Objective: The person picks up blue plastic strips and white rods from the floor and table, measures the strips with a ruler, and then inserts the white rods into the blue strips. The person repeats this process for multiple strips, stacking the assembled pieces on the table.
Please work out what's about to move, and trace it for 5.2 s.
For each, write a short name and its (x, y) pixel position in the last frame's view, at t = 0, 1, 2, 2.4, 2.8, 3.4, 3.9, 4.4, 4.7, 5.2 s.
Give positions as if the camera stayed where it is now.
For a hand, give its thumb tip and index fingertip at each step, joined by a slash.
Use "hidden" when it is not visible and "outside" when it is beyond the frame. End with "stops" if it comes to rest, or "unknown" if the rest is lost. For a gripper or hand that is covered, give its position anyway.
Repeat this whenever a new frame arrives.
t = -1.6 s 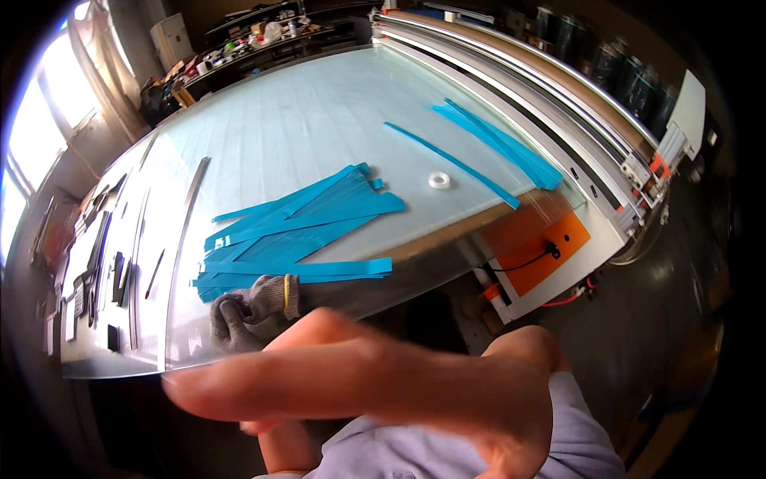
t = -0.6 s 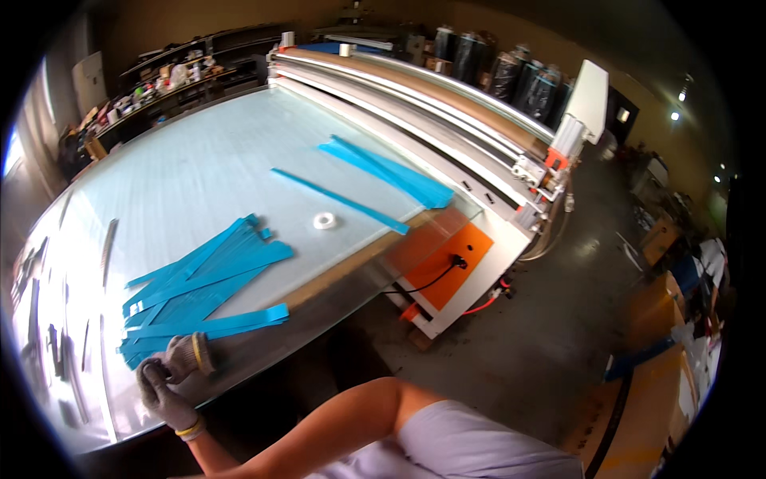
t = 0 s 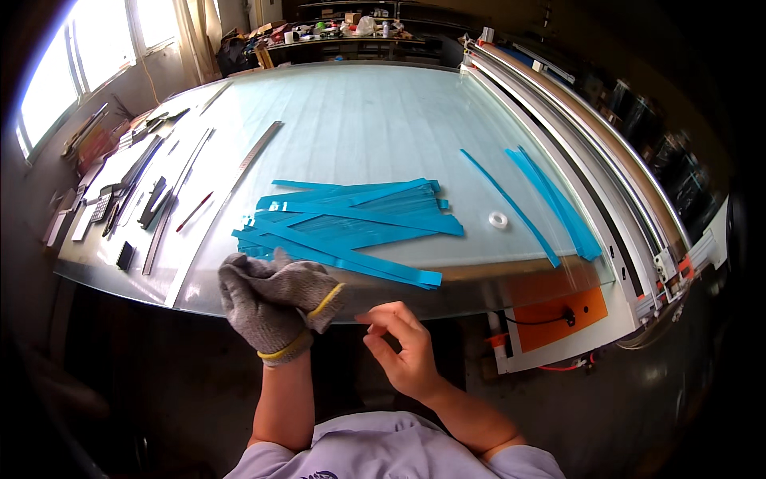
bundle of blue plastic strips: (335, 257) (335, 257) (335, 257) (335, 257) (335, 257) (335, 257) (335, 257) (330, 282) (336, 278) (334, 287)
left hand: (221, 270)/(244, 258) (375, 312)/(365, 289) (449, 351)/(452, 338) (448, 351)/(457, 343) (442, 341)/(434, 325) (413, 312)/(420, 300) (429, 289)/(429, 282) (357, 318)/(364, 298) (357, 312)/(370, 274) (367, 302)/(378, 282)
right hand: (363, 338)/(362, 319) (459, 299)/(443, 300) (432, 229)/(405, 213) (371, 251)/(371, 220) (413, 242)/(406, 231) (409, 273)/(407, 253) (385, 269)/(381, 235) (424, 316)/(414, 335) (402, 318)/(406, 311) (413, 223)/(419, 184)

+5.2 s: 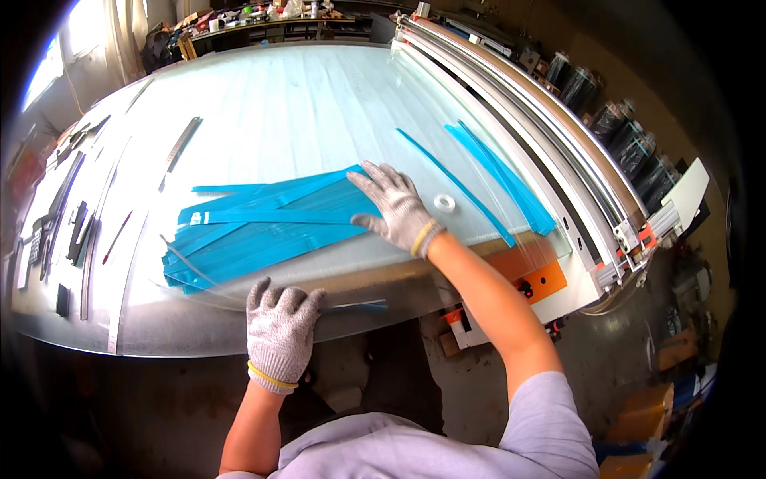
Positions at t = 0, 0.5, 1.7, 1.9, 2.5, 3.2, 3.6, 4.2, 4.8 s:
bundle of blue plastic strips: (273, 309) (271, 312) (287, 317) (288, 318) (281, 317) (277, 319) (283, 320) (280, 324) (279, 327)
large pile of blue plastic strips: (275, 223) (287, 247) (286, 240) stops
left hand: (313, 317)/(321, 294) (313, 322)/(321, 308) (326, 327)/(335, 316) (325, 328)/(334, 316) (326, 325)/(332, 310) (325, 322)/(331, 315) (327, 333)/(344, 312) (329, 335)/(342, 321) (331, 334)/(341, 313)
right hand: (351, 219)/(353, 173) (347, 229)/(359, 197) (397, 306)/(393, 295) (397, 304)/(393, 294) (373, 305)/(367, 297) (381, 286)/(380, 279) (404, 287)/(413, 269) (404, 279)/(414, 269) (392, 328)/(385, 316)

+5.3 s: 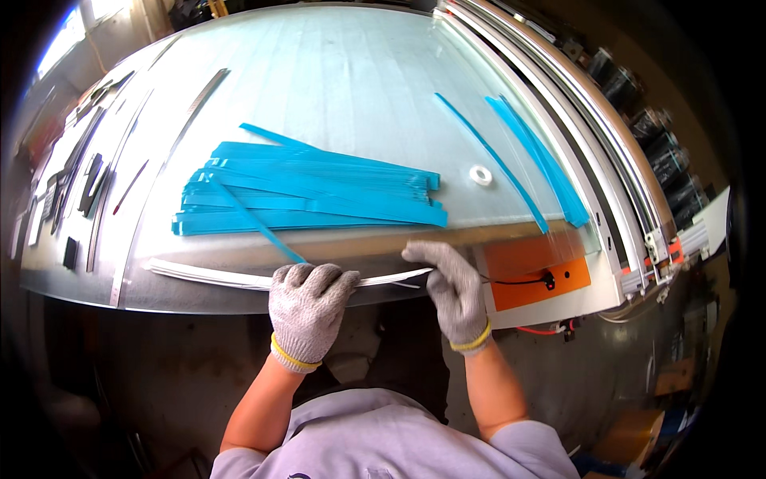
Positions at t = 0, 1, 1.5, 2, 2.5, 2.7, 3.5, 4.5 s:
bundle of blue plastic strips: (290, 283) (289, 291) (287, 284) (289, 284) (304, 276) (322, 278) (309, 280) (313, 280)
left hand: (348, 291)/(355, 275) (299, 298)/(290, 276) (303, 293)/(290, 269) (304, 293)/(288, 269) (359, 290)/(371, 244) (370, 282)/(385, 250) (370, 284)/(384, 255) (375, 293)/(372, 275)
right hand: (421, 276)/(413, 249) (427, 283)/(418, 258) (429, 280)/(417, 251) (428, 279)/(415, 247) (420, 272)/(405, 253) (443, 279)/(456, 226) (409, 290)/(429, 215) (414, 282)/(424, 278)

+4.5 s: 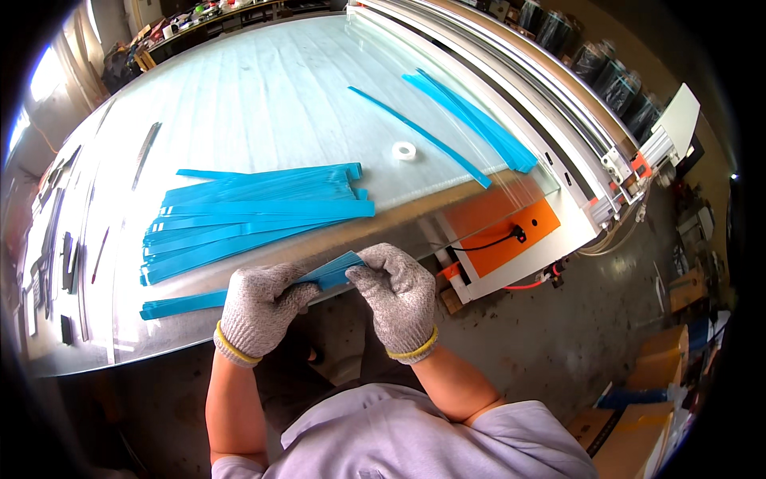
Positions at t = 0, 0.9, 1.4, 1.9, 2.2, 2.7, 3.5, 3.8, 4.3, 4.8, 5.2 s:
left hand: (314, 290)/(309, 274) (320, 285)/(312, 291) (322, 280)/(312, 292) (326, 282)/(316, 271) (325, 280)/(316, 273) (325, 290)/(314, 282) (320, 278)/(310, 274) (318, 274)/(323, 254) (321, 273)/(326, 254) (310, 276)/(306, 270) (311, 277)/(305, 273)
right hand: (345, 271)/(353, 264) (347, 280)/(364, 238) (347, 284)/(363, 236) (347, 282)/(368, 233) (348, 285)/(364, 238) (349, 296)/(356, 275) (359, 270)/(362, 243) (371, 264)/(363, 234) (360, 273)/(360, 212) (358, 262)/(350, 244) (343, 271)/(343, 255)

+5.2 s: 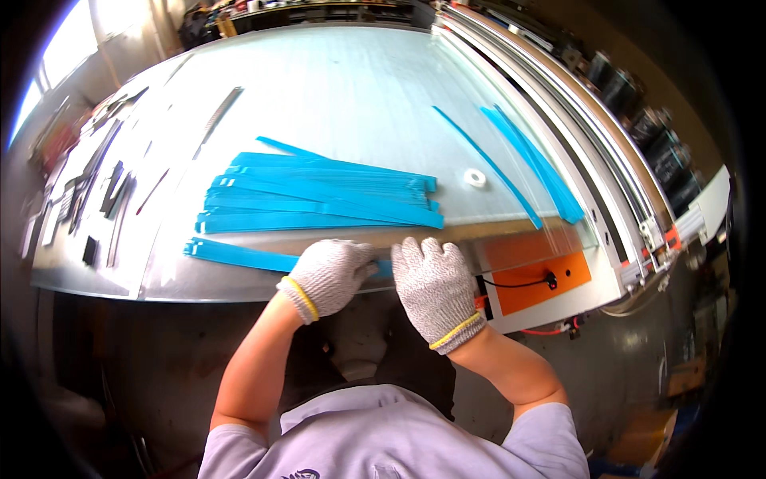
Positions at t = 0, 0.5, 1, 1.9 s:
bundle of blue plastic strips: (299, 265) (306, 287) (355, 87) (347, 257)
left hand: (372, 268)/(365, 263) (355, 317)/(364, 321) outside (184, 193)/(178, 169)
right hand: (405, 268)/(409, 254) (406, 313)/(407, 291) (377, 263)/(370, 240) (438, 267)/(443, 255)

